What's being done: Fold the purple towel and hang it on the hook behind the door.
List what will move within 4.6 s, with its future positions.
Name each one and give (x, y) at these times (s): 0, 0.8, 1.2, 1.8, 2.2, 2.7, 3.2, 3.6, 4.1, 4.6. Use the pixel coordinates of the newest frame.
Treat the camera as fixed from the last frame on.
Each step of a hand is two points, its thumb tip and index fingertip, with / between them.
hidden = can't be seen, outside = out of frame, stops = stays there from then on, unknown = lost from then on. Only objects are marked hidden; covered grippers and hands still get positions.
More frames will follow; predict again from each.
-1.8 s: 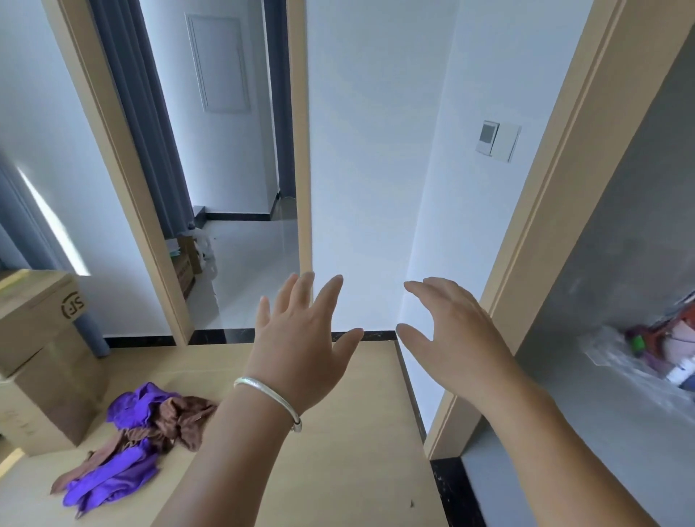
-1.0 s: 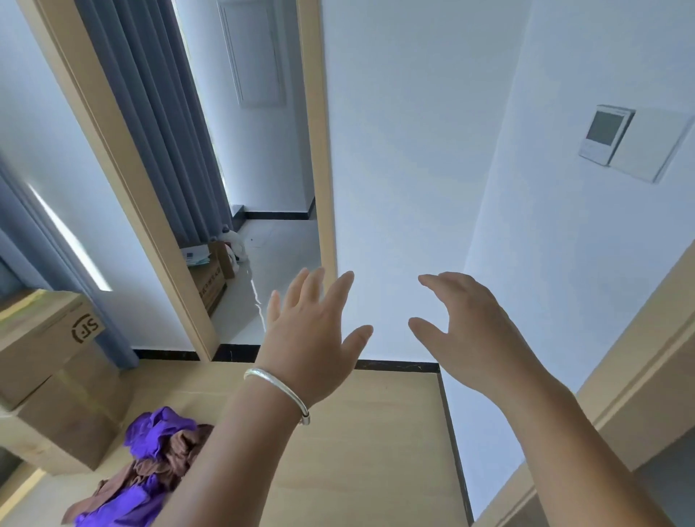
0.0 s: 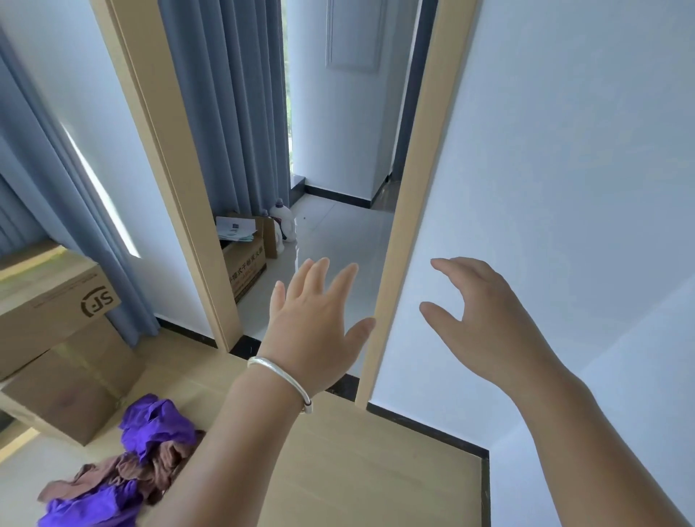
purple towel: (154, 425) (154, 425) (154, 425) (154, 425) (154, 425) (154, 425) (150, 423) (148, 422) (131, 421) (70, 441)
left hand: (372, 309)/(353, 254) (213, 224)/(180, 197) (141, 251)/(89, 235) (38, 343)/outside (85, 390)/(56, 389) (133, 446)/(125, 442) (148, 455)/(142, 447) (142, 448)/(141, 444) (117, 443)/(114, 444) (9, 493)/outside
right hand: (428, 301)/(433, 257) (241, 205)/(231, 184) (178, 225)/(156, 208) (78, 324)/(53, 315) (121, 368)/(104, 361) (162, 420)/(149, 414) (174, 440)/(160, 432) (169, 439)/(165, 426) (155, 395)/(140, 401) (64, 398)/(54, 408)

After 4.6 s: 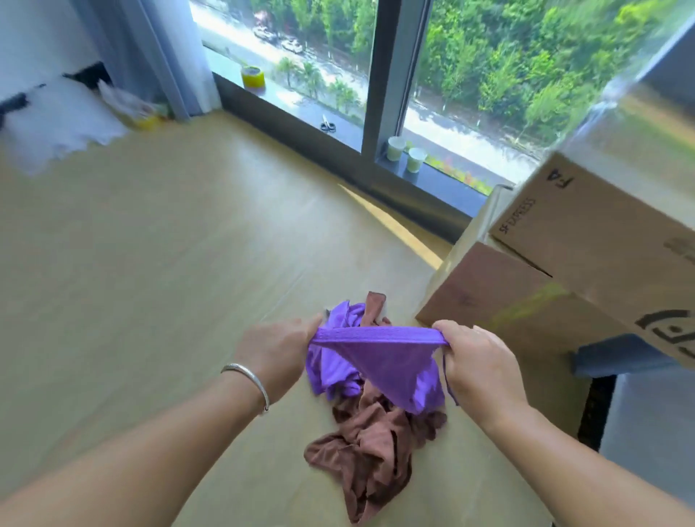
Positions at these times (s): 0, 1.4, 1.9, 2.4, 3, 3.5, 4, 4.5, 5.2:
purple towel: (389, 361) outside outside outside (165, 518) (187, 501) (139, 477) stops
left hand: (306, 331)/(324, 312) outside outside outside outside outside/(56, 526) (143, 526)/(117, 512) (114, 498)/(91, 488) outside
right hand: (455, 355)/(437, 344) outside outside outside (162, 426)/(155, 427) (162, 413)/(147, 407) (169, 484)/(160, 458) (138, 460)/(126, 435) (202, 493)/(181, 478)

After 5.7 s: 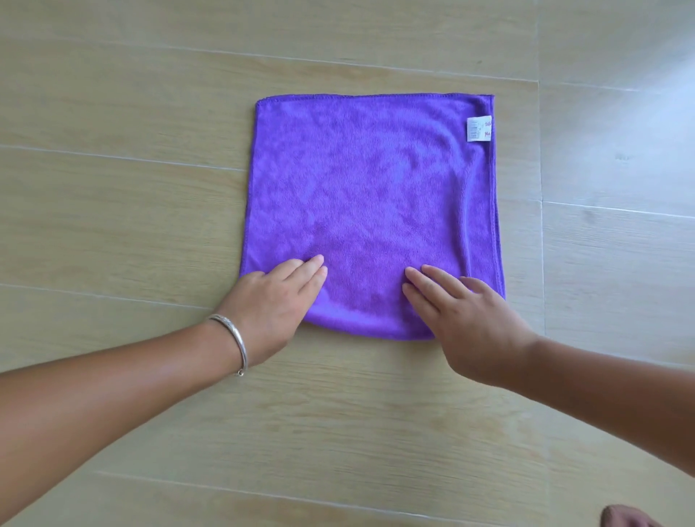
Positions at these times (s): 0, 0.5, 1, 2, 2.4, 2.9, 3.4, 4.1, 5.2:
left hand: (289, 296)/(314, 271) (263, 295)/(291, 278) (111, 285)/(193, 250) unknown
right hand: (444, 330)/(411, 283) (459, 317)/(429, 284) (626, 275)/(545, 251) unknown

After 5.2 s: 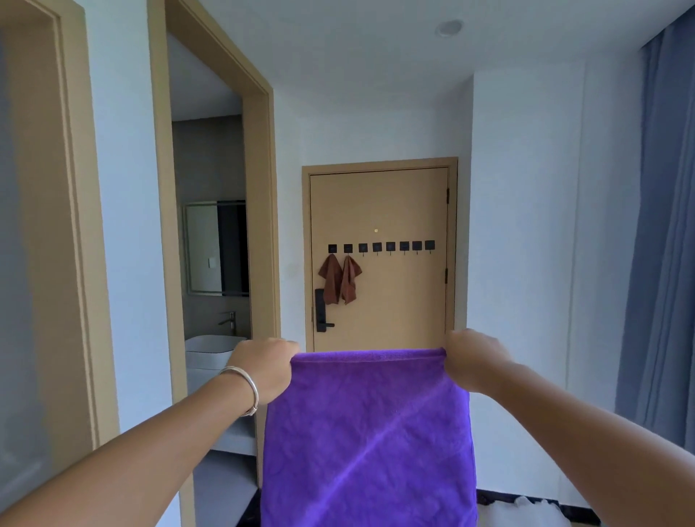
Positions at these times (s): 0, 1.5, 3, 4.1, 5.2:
purple towel: (369, 443) (345, 320) (347, 293) (353, 279) (361, 270)
left hand: (285, 351)/(290, 365) (306, 287)/(309, 294) (327, 269)/(328, 274) (347, 261)/(340, 266) (349, 255)/(356, 250)
right hand: (461, 351)/(454, 365) (392, 287)/(385, 292) (379, 273)/(374, 276) (379, 264)/(371, 266) (373, 255)/(369, 251)

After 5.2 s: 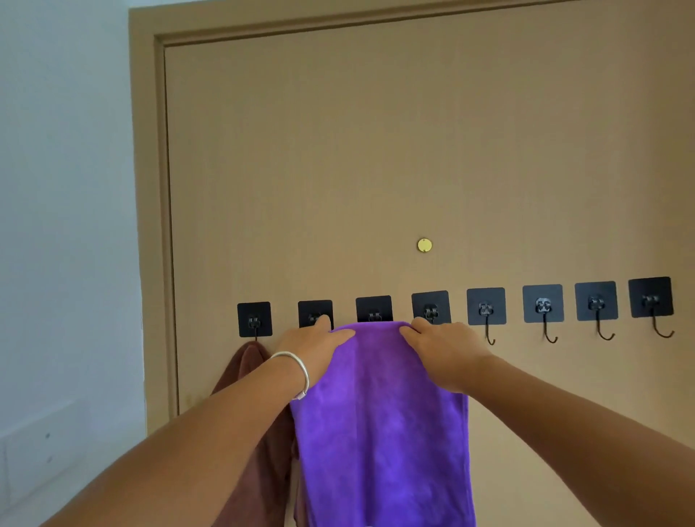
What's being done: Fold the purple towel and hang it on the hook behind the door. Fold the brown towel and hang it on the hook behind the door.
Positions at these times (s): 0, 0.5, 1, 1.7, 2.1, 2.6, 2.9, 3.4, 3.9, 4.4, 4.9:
purple towel: (382, 429) (385, 448) (385, 449) (394, 449) (397, 446) (393, 418) (393, 418) hidden hidden hidden hidden
left hand: (323, 350)/(349, 323) (361, 403)/(368, 385) (389, 435)/(360, 404) (350, 449)/(365, 428) (366, 445)/(355, 395) (451, 517)/(438, 457) outside outside unknown
right hand: (430, 349)/(407, 327) (403, 401)/(390, 373) (401, 431)/(390, 403) (435, 433)/(418, 408) (422, 448)/(420, 417) (515, 526)/(515, 473) outside unknown

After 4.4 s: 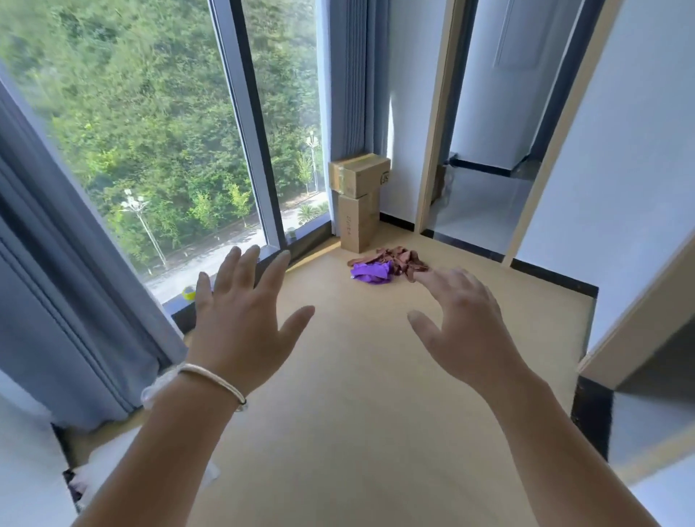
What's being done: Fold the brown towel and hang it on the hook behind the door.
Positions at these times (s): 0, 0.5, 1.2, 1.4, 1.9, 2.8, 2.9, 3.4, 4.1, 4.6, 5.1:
left hand: (310, 301)/(282, 246) (417, 251)/(389, 214) (453, 204)/(447, 173) (471, 196)/(465, 169) (552, 165)/(539, 141) (558, 133)/(547, 123) (557, 132)/(546, 122) (570, 125)/(558, 115) (563, 104)/(550, 93) (510, 104)/(497, 97) (467, 115)/(452, 112)
right hand: (411, 309)/(415, 271) (512, 283)/(518, 260) (538, 228)/(549, 212) (551, 220)/(561, 205) (617, 195)/(622, 185) (609, 154)/(613, 146) (605, 151)/(609, 144) (609, 141)/(613, 135) (577, 116)/(576, 110) (523, 107)/(520, 101) (475, 118)/(469, 114)

